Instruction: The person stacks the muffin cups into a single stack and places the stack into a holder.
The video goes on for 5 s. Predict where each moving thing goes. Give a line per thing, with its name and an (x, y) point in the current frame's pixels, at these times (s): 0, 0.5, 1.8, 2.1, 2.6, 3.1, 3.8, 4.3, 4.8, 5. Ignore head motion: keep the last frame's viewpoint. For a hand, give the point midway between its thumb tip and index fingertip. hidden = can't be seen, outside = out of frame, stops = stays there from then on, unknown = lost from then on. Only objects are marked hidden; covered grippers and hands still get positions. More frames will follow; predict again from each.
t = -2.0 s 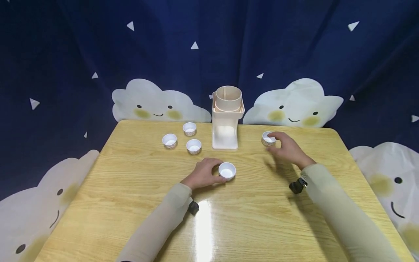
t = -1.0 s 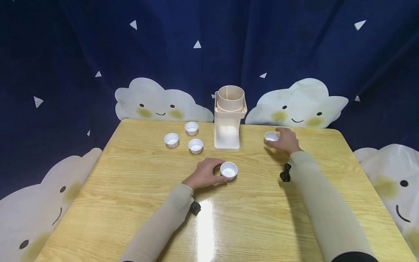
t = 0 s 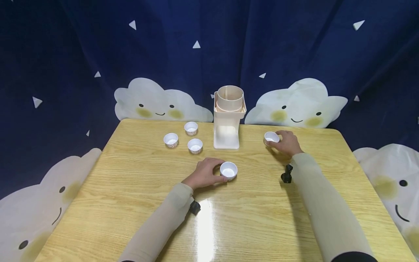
white paper muffin cup: (272, 138) (270, 138) (260, 140) (258, 141) (252, 142) (248, 145) (234, 161) (230, 167) stops
right hand: (273, 139) (272, 138) (263, 140) (261, 142) (255, 142) (250, 145) (236, 161) (232, 166) stops

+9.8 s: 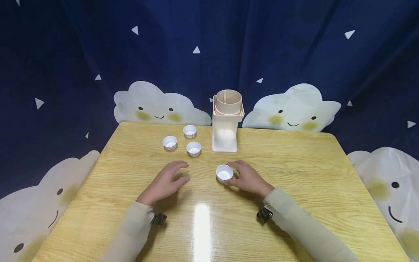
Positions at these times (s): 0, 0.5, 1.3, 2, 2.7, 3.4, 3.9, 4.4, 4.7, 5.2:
white paper muffin cup: (170, 143) (170, 143) (170, 143) (170, 142) (167, 141) (183, 138) (195, 142) (210, 156) (215, 165) (221, 168)
left hand: (191, 171) (170, 148) (169, 142) (172, 143) (170, 142) (184, 140) (197, 143) (212, 157) (216, 166) (223, 169)

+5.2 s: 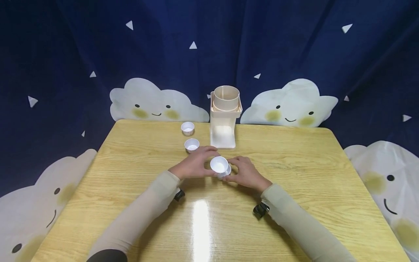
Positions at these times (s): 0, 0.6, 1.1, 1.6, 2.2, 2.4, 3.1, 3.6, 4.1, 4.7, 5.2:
left hand: (221, 166) (224, 166) (225, 167) (222, 167) (210, 166) (206, 163) (194, 150) (193, 145) stops

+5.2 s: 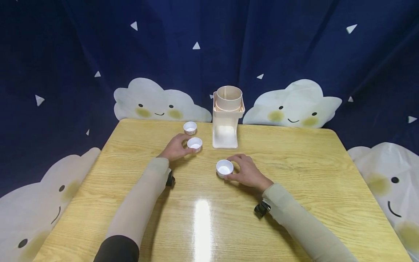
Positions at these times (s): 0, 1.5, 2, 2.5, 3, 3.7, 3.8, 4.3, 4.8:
white paper muffin cup: (194, 145) (202, 153) (211, 157) (219, 161) (222, 163) (224, 166) stops
left hand: (196, 145) (202, 154) (211, 159) (219, 162) (223, 163) stops

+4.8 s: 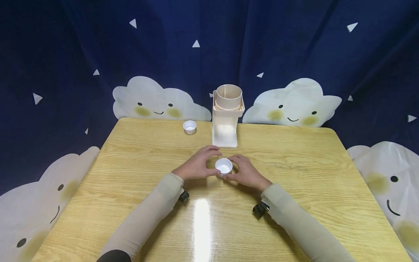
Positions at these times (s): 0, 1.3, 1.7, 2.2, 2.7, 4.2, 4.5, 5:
left hand: (223, 163) (206, 151) (194, 138) (186, 129) (189, 129) (189, 133) (186, 132) (190, 135)

